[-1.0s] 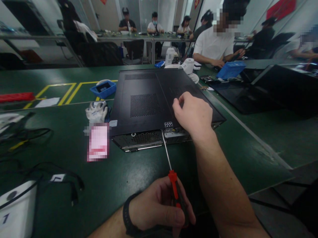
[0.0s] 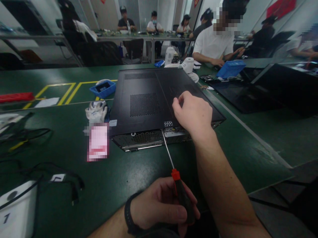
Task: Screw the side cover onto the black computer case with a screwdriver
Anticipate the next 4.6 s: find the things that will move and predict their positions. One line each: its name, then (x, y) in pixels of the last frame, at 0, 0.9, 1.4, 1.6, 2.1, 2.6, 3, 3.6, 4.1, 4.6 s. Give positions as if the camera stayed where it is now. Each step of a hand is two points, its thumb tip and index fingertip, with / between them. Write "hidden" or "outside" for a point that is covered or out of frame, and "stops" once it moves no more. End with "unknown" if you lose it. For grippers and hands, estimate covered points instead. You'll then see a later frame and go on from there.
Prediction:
left hand: (184, 217)/(193, 201) (187, 214)/(199, 207) (186, 219)/(192, 209) (186, 215)/(194, 208) (187, 215)/(193, 206) (187, 215)/(195, 205) (186, 212)/(199, 200) (186, 212)/(198, 199) (186, 209)/(196, 200) (189, 214)/(192, 204)

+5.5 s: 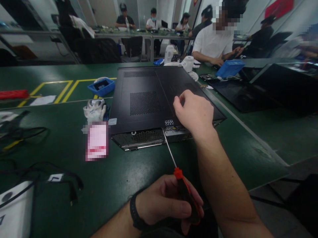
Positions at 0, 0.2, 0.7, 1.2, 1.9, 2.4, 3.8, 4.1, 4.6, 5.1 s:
left hand: (189, 212)/(198, 202) (188, 209)/(191, 198) (188, 208)/(189, 199) (189, 211)/(193, 201) (188, 210)/(189, 197) (191, 214)/(195, 205) (188, 210)/(189, 201) (187, 212)/(196, 203) (187, 211)/(193, 198) (188, 212)/(189, 199)

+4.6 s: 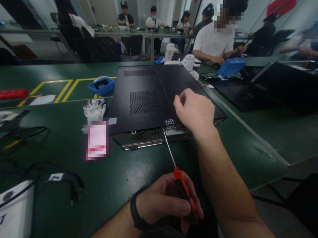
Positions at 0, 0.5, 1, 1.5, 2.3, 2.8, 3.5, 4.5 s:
left hand: (188, 211)/(194, 198) (189, 213)/(190, 199) (189, 211)/(191, 202) (186, 214)/(197, 204) (188, 218)/(193, 205) (189, 212)/(198, 202) (189, 213)/(188, 198) (188, 213)/(197, 207)

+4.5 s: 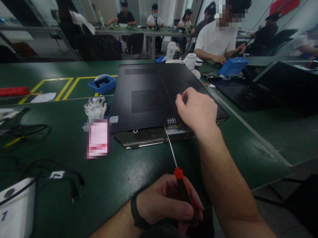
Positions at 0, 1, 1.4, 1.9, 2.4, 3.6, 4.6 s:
left hand: (190, 213)/(199, 207) (189, 209)/(192, 204) (189, 213)/(199, 205) (190, 212)/(190, 202) (190, 216)/(196, 210) (189, 210)/(190, 202) (188, 213)/(189, 202)

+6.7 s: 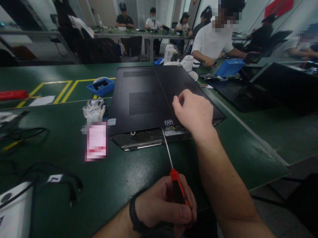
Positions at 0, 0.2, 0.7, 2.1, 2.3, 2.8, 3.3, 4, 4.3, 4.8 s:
left hand: (186, 217)/(187, 204) (185, 213)/(189, 200) (187, 218)/(188, 203) (188, 220)/(195, 206) (187, 216)/(190, 206) (187, 215)/(196, 209) (184, 215)/(197, 207) (186, 214)/(196, 206) (185, 218)/(193, 211) (187, 213)/(188, 202)

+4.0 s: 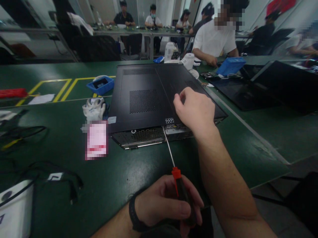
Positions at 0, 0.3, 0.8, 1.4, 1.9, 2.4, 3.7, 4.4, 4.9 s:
left hand: (187, 212)/(197, 205) (187, 216)/(194, 209) (188, 212)/(189, 200) (187, 216)/(190, 203) (188, 219)/(198, 206) (187, 213)/(188, 200) (189, 218)/(194, 208) (190, 219)/(197, 206) (189, 212)/(195, 200)

